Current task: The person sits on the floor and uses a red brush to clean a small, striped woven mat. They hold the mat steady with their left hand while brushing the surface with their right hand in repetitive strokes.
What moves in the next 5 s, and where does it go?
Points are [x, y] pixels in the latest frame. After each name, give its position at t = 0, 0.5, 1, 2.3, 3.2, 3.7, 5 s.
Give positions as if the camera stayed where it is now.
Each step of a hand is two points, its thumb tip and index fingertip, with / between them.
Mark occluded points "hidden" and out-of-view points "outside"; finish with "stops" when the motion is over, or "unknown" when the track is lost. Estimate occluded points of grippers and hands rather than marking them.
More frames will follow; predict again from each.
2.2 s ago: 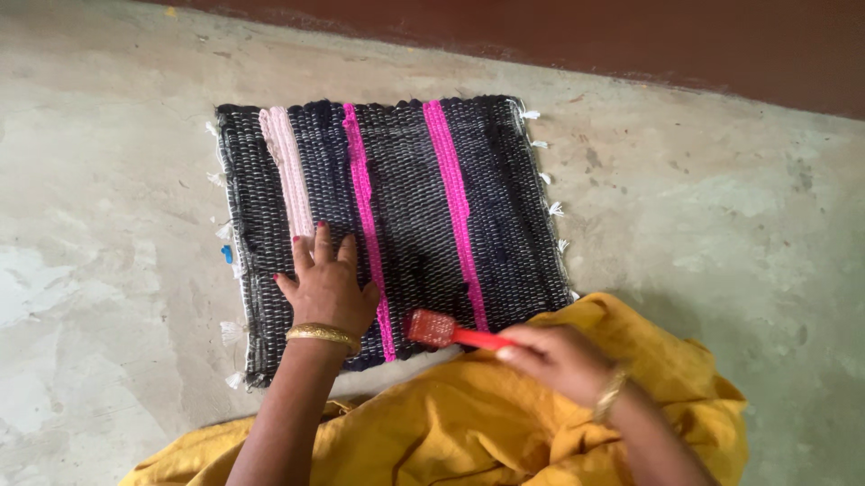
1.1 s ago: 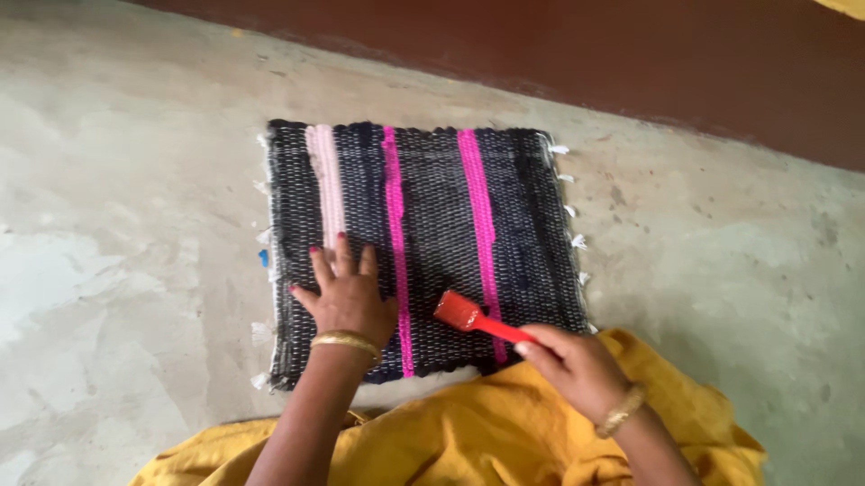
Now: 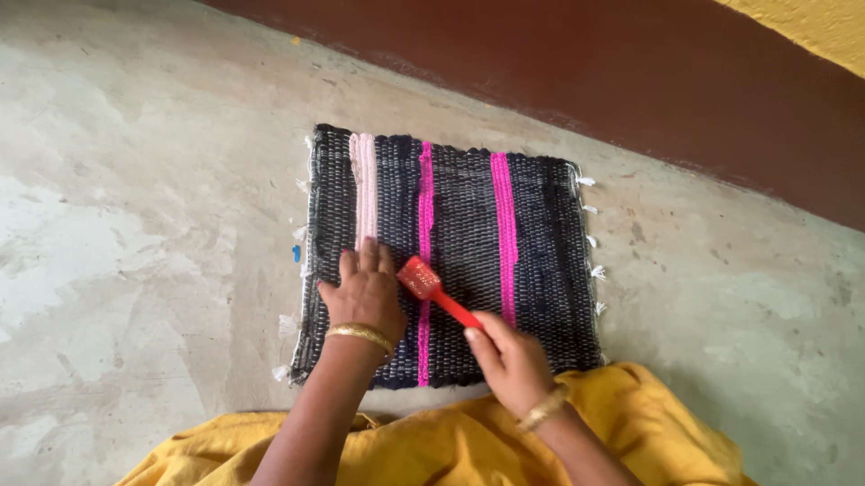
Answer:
red cleaning brush: [443, 300] [435, 248] [426, 230] [435, 201] [439, 303] [450, 294] [468, 341]
left hand: [391, 307]/[379, 244] [393, 306]/[379, 245] [389, 311]/[373, 246] [391, 299]/[377, 250] [373, 282]/[377, 247] [368, 280]/[377, 252] [386, 328]/[363, 284]
right hand: [472, 331]/[470, 317] [461, 276]/[461, 263] [448, 261]/[445, 252] [456, 230]/[456, 222] [465, 338]/[467, 319] [481, 324]/[482, 307] [494, 365]/[491, 352]

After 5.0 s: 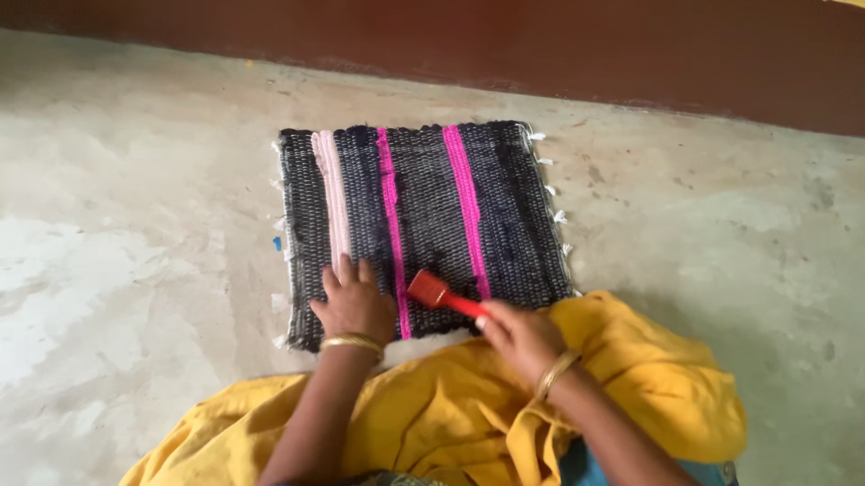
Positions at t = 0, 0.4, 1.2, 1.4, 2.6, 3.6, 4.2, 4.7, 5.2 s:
red cleaning brush: [457, 302] [455, 305] [424, 299] [416, 298] [426, 258] [423, 224] [432, 196] [426, 170] [428, 137]
left hand: [383, 296]/[361, 260] [401, 346]/[373, 301] [397, 345]/[373, 303] [397, 348]/[373, 305] [383, 343]/[368, 312] [411, 306]/[377, 261] [403, 302]/[364, 259] stops
right hand: [481, 321]/[480, 311] [478, 321]/[479, 313] [452, 320]/[448, 309] [448, 321]/[443, 315] [455, 277]/[453, 276] [454, 244]/[452, 235] [460, 214]/[460, 200] [446, 187]/[450, 173] [446, 153]/[449, 144]

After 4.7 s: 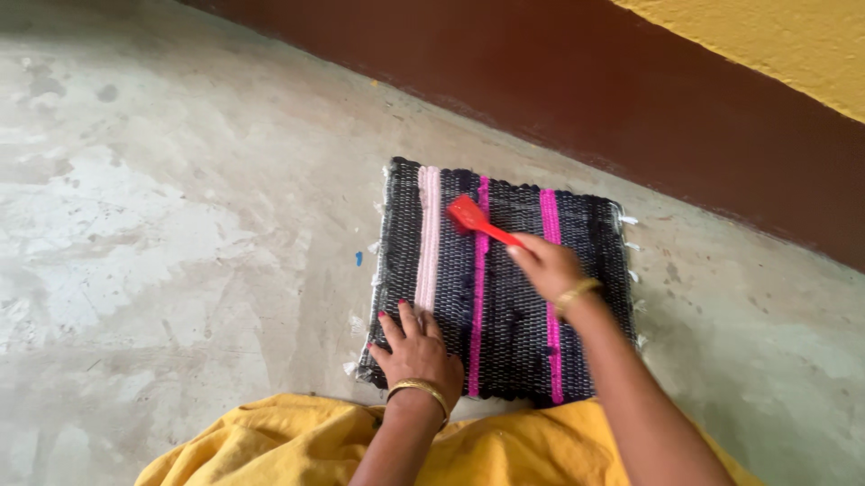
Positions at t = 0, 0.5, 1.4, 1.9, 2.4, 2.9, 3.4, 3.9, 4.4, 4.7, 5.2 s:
red cleaning brush: [491, 229] [495, 197] [519, 360] [594, 326] [638, 314] [594, 308] [597, 307] [589, 294] [625, 274] [613, 257] [624, 250]
striped woven mat: [501, 282] [501, 282] [501, 282] [501, 282] [528, 292] [509, 283] [517, 291] stops
left hand: [452, 359]/[419, 306] [453, 358]/[421, 306] [445, 338]/[414, 307] [435, 344]/[401, 307] [421, 342]/[375, 328] [374, 313]/[356, 317] [509, 379]/[490, 330] stops
right hand: [509, 250]/[513, 236] [512, 216]/[514, 207] [547, 389]/[546, 373] [602, 367]/[591, 362] [643, 345]/[640, 349] [603, 338]/[606, 340] [596, 332]/[595, 329] [599, 318]/[602, 309] [627, 291]/[631, 283] [616, 281]/[621, 273] [624, 270]/[629, 262]

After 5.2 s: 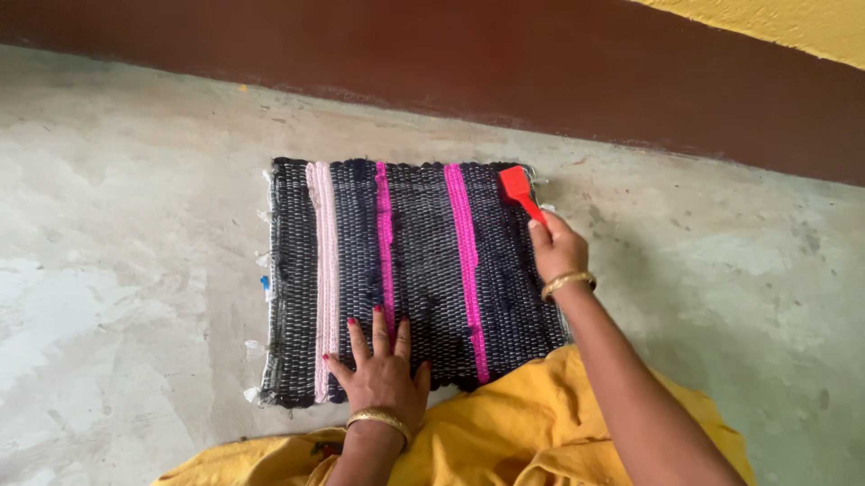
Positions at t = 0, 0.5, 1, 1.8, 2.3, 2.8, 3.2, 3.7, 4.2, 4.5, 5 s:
red cleaning brush: [528, 204] [528, 253] [539, 287] [514, 339] [551, 321] [511, 332] [519, 316] [550, 315] [521, 345] [512, 361] [583, 343]
left hand: [425, 364]/[401, 319] [425, 364]/[401, 319] [425, 363]/[401, 318] [424, 359]/[399, 316] [434, 338]/[414, 295] [442, 334]/[421, 295] stops
right hand: [531, 224]/[537, 214] [531, 278]/[534, 264] [543, 308]/[547, 292] [536, 363]/[536, 341] [567, 346]/[566, 326] [539, 357]/[541, 335] [531, 341]/[536, 320] [556, 342]/[560, 319] [540, 371]/[539, 344] [538, 381]/[536, 353] [596, 371]/[595, 347]

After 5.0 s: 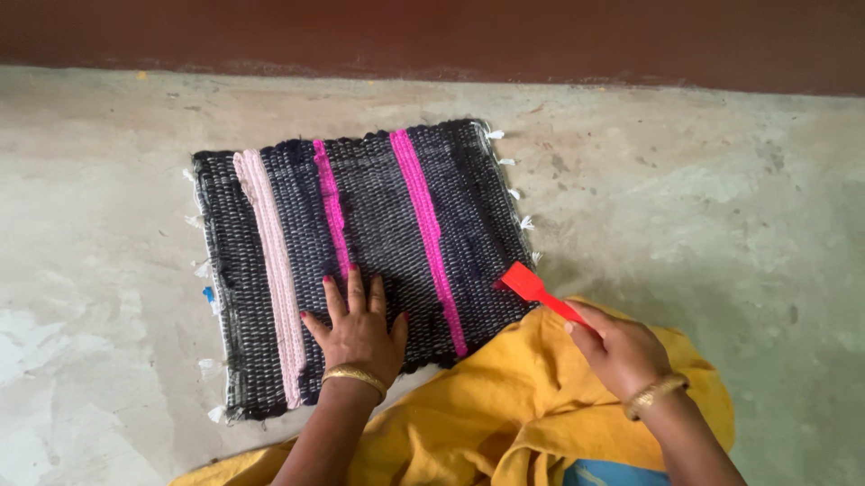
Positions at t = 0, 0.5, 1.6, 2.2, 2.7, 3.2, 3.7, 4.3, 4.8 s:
red cleaning brush: [550, 301] [530, 335] [441, 327] [485, 315] [480, 284] [440, 272] [401, 267] [413, 240] [426, 208]
left hand: [404, 316]/[375, 275] [403, 314]/[375, 276] [405, 353]/[352, 274] [403, 364]/[352, 275] [395, 368]/[354, 275] [395, 364]/[355, 275] stops
right hand: [565, 328]/[562, 303] [558, 363]/[549, 332] [468, 352]/[468, 329] [507, 350]/[503, 319] [504, 324]/[501, 299] [457, 305]/[456, 281] [427, 289]/[424, 265] [436, 264]/[436, 243] [446, 235]/[446, 213]

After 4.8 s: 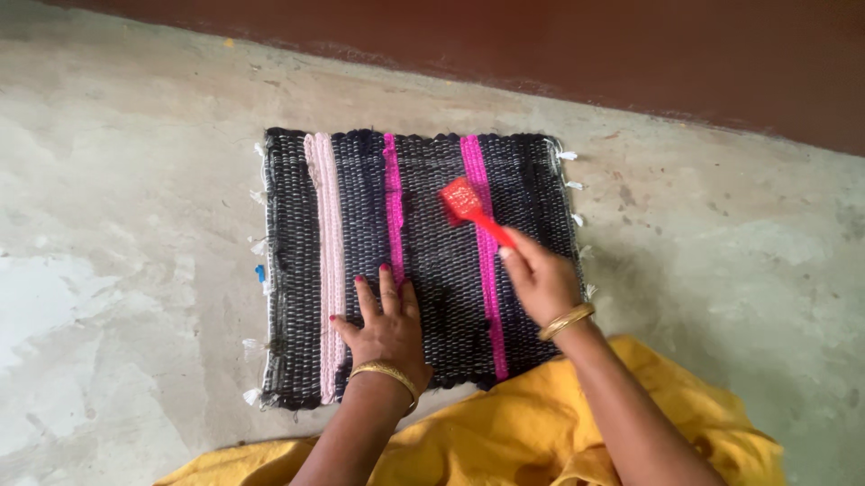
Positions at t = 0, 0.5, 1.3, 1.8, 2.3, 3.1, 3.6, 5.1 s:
red cleaning brush: [485, 221] [485, 202] [424, 234] [444, 243] [518, 276] [528, 302] [478, 339] [562, 275]
left hand: [430, 374]/[402, 280] [424, 367]/[403, 281] [415, 359]/[401, 279] [413, 349]/[394, 275] [422, 355]/[390, 278] [419, 357]/[383, 282] [427, 380]/[386, 324] [312, 340]/[257, 323]
right hand: [503, 251]/[504, 230] [503, 228]/[505, 208] [443, 262]/[444, 234] [467, 275]/[467, 253] [533, 303]/[537, 278] [543, 331]/[543, 307] [503, 373]/[494, 342] [583, 311]/[564, 304]

